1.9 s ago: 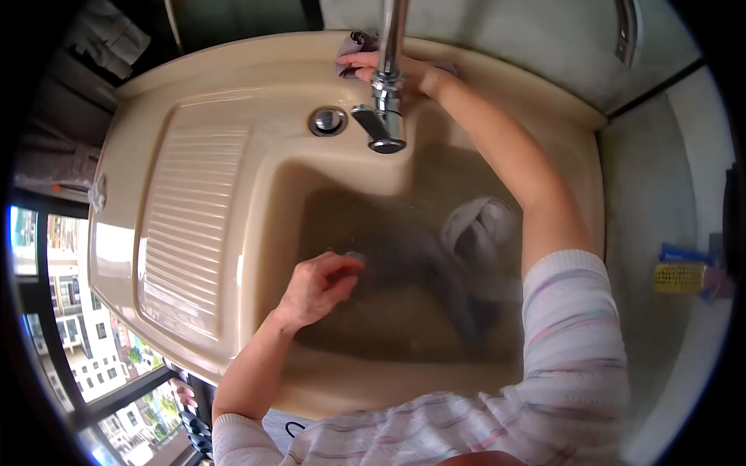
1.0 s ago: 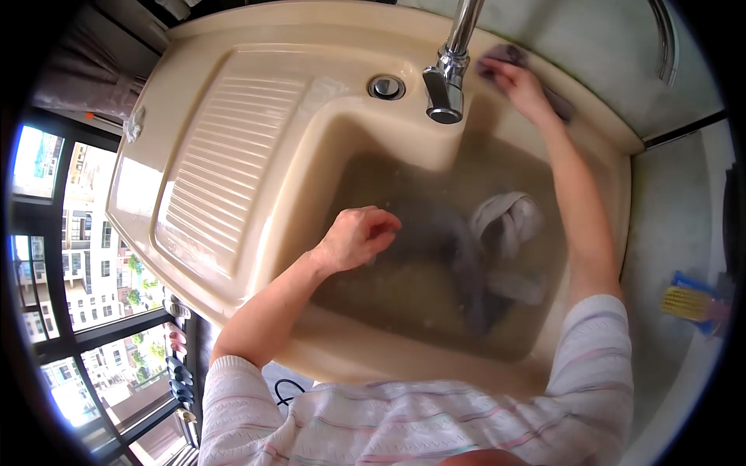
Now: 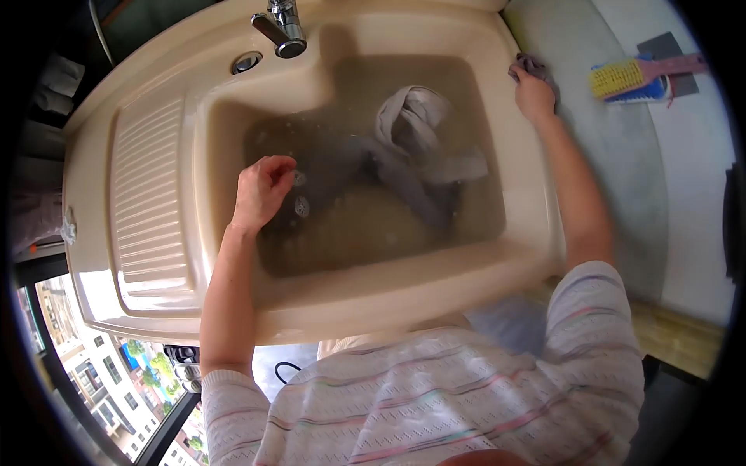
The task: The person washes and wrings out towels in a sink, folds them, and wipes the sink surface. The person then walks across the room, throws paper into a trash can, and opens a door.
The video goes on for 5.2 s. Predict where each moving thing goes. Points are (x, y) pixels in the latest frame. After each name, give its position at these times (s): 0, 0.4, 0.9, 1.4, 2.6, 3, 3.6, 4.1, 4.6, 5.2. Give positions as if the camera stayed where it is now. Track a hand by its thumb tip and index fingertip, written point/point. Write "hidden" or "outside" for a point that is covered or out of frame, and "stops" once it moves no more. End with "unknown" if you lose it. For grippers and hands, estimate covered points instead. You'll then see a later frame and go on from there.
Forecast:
small purple cloth: (534, 70) (573, 238) (353, 203) (171, 136) (113, 116) (216, 46) (186, 119) (206, 83) (186, 71) (187, 73)
left hand: (289, 175)/(291, 165) (294, 174)/(299, 163) (324, 203)/(343, 175) (157, 107)/(167, 96) (133, 111)/(132, 111) (233, 58)/(240, 51) (180, 132)/(192, 125) (206, 91)/(219, 79) (226, 70)/(222, 61) (228, 64)/(218, 56)
right hand: (525, 84)/(513, 71) (557, 245)/(560, 229) (372, 190)/(363, 137) (250, 140)/(239, 113) (461, 244)/(458, 240) stops

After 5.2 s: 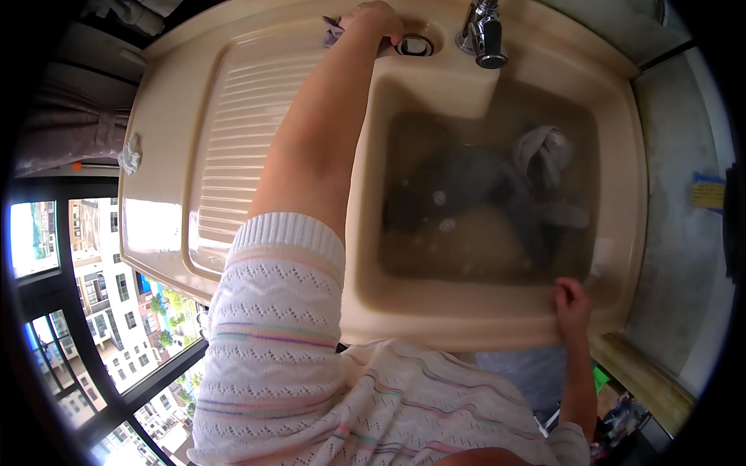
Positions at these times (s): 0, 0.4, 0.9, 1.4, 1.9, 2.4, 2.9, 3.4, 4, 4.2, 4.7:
small purple cloth: (338, 30) (360, 50) (371, 51) (377, 39) (347, 62) (375, 54) (368, 61) (400, 63) (380, 73) (349, 108) (356, 272)
left hand: (393, 39)/(378, 25) (388, 30)/(389, 27) (395, 48)/(397, 43) (428, 46)/(429, 38) (368, 41)/(369, 41) (396, 35)/(397, 34) (399, 38)/(395, 37) (428, 47)/(424, 44) (411, 48)/(402, 52) (368, 67)/(361, 70) (387, 219)/(384, 209)
right hand: (560, 288)/(559, 284) (558, 288)/(558, 284) (559, 288)/(558, 284) (559, 288)/(558, 282) (558, 287)/(558, 283) (558, 287)/(557, 283) (559, 287)/(559, 282) (559, 286)/(559, 281) (561, 286)/(561, 280) (559, 287)/(559, 282) (528, 238)/(519, 232)

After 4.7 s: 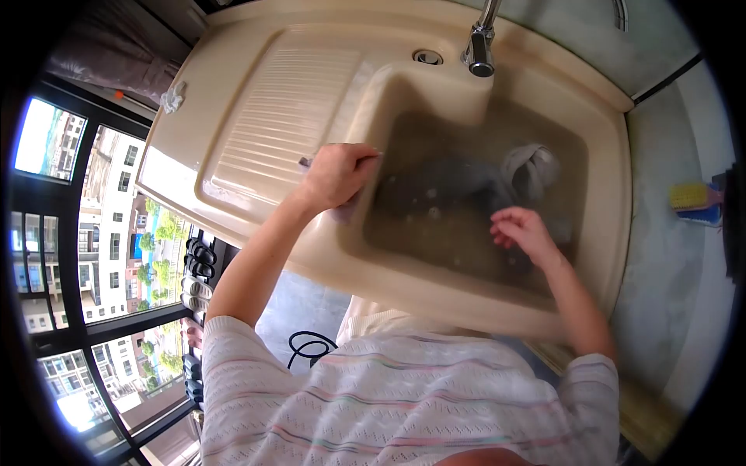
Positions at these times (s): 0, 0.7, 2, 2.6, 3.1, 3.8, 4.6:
small purple cloth: (340, 203) (451, 168) (432, 152) (446, 152) (458, 148) (468, 175) (479, 199)
left hand: (374, 161)/(374, 158) (428, 160)/(422, 161) (426, 139)/(434, 144) (418, 150)/(412, 143) (437, 138)/(442, 155) (462, 130)/(479, 147) (501, 199)/(492, 197)
right hand: (502, 223)/(494, 218) (480, 162)/(477, 157) (422, 136)/(424, 136) (467, 173)/(465, 128) (468, 140)/(461, 138) (487, 179)/(474, 163) (490, 193)/(477, 164)

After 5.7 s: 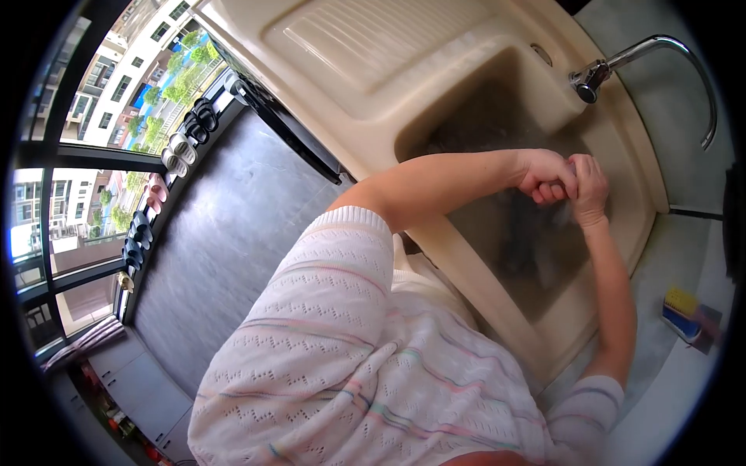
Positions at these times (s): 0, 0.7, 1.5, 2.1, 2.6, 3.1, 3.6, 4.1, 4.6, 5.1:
small purple cloth: (569, 177) (556, 181) (542, 173) (545, 194) (572, 206) (603, 190) (616, 185) (640, 203) hidden hidden
left hand: (572, 196)/(560, 185) (547, 187)/(549, 174) (537, 180)/(533, 170) (535, 195)/(541, 185) (570, 186)/(562, 187) (578, 187)/(583, 142) (607, 166)/(603, 171) (628, 128)/(633, 119) unknown
right hand: (568, 170)/(572, 160) (554, 193)/(557, 164) (540, 175)/(545, 173) (537, 205)/(538, 200) (585, 225)/(592, 211) (612, 208)/(615, 191) (632, 194)/(632, 176) (645, 200)/(633, 178) unknown

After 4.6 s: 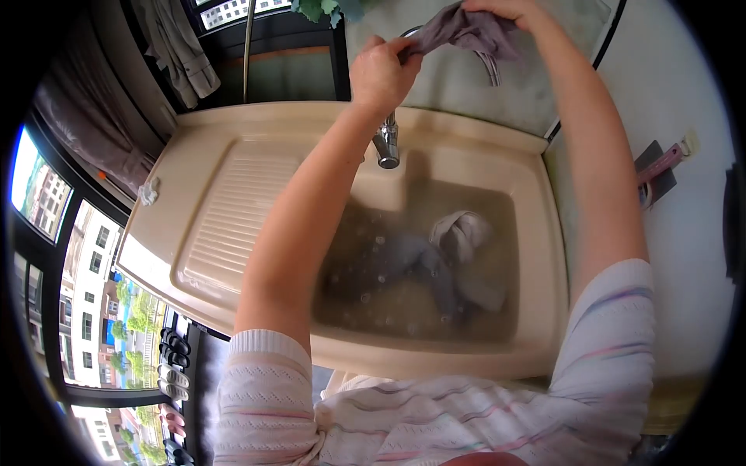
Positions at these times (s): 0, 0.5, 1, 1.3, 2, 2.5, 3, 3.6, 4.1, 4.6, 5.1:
small purple cloth: (457, 29) (441, 49) hidden hidden hidden hidden hidden hidden (409, 83) stops
gray towel: (414, 259) (414, 259) (414, 259) (413, 261) (404, 255) (420, 271) (410, 283) (408, 277) (396, 248) (397, 255) (348, 293)
left hand: (416, 58)/(409, 44) (408, 95)/(402, 84) (390, 237)/(389, 229) (391, 285)/(389, 264) (397, 240)/(408, 252) (371, 249)/(368, 233) (377, 293)/(378, 281) (352, 257)/(353, 245) (378, 269)/(377, 258) (382, 254)/(379, 252) (379, 224)/(405, 226)
right hand: (466, 7)/outside (455, 25)/(455, 32) (492, 105)/(489, 106) (433, 248)/(437, 231) (404, 267)/(417, 261) (445, 252)/(452, 219) (413, 273)/(419, 275) (421, 295)/(422, 288) (428, 234)/(407, 197) (425, 267)/(418, 252) (381, 311)/(353, 308)

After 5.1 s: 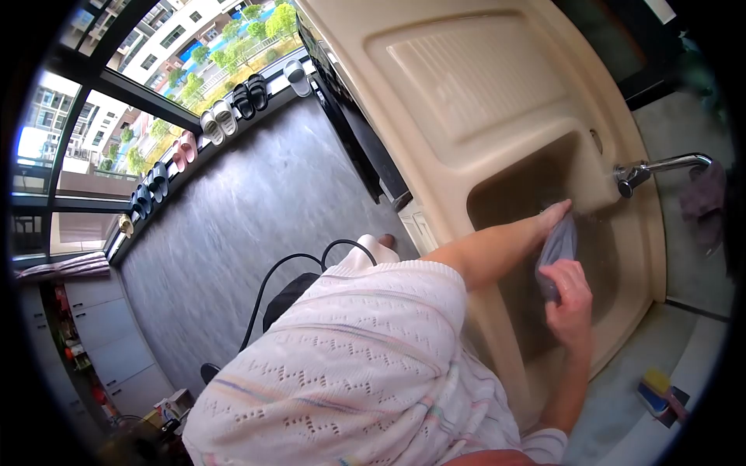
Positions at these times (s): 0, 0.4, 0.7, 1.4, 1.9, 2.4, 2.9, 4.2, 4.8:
gray towel: (559, 250) (598, 242) (594, 243) (572, 227) (600, 242) (606, 254) (583, 247) (600, 167) outside
left hand: (577, 212)/(586, 235) (588, 212)/(592, 223) (595, 221)/(604, 230) (566, 265)/(555, 235) (602, 229)/(604, 237) (622, 251)/(616, 260) (587, 273)/(583, 266) (623, 98)/(630, 134) outside
right hand: (563, 290)/(556, 267) (638, 257)/(640, 234) (594, 229)/(594, 212) (575, 217)/(571, 216) (624, 249)/(607, 213) (628, 224)/(623, 221) (582, 221)/(585, 216) (599, 306)/(599, 287) outside

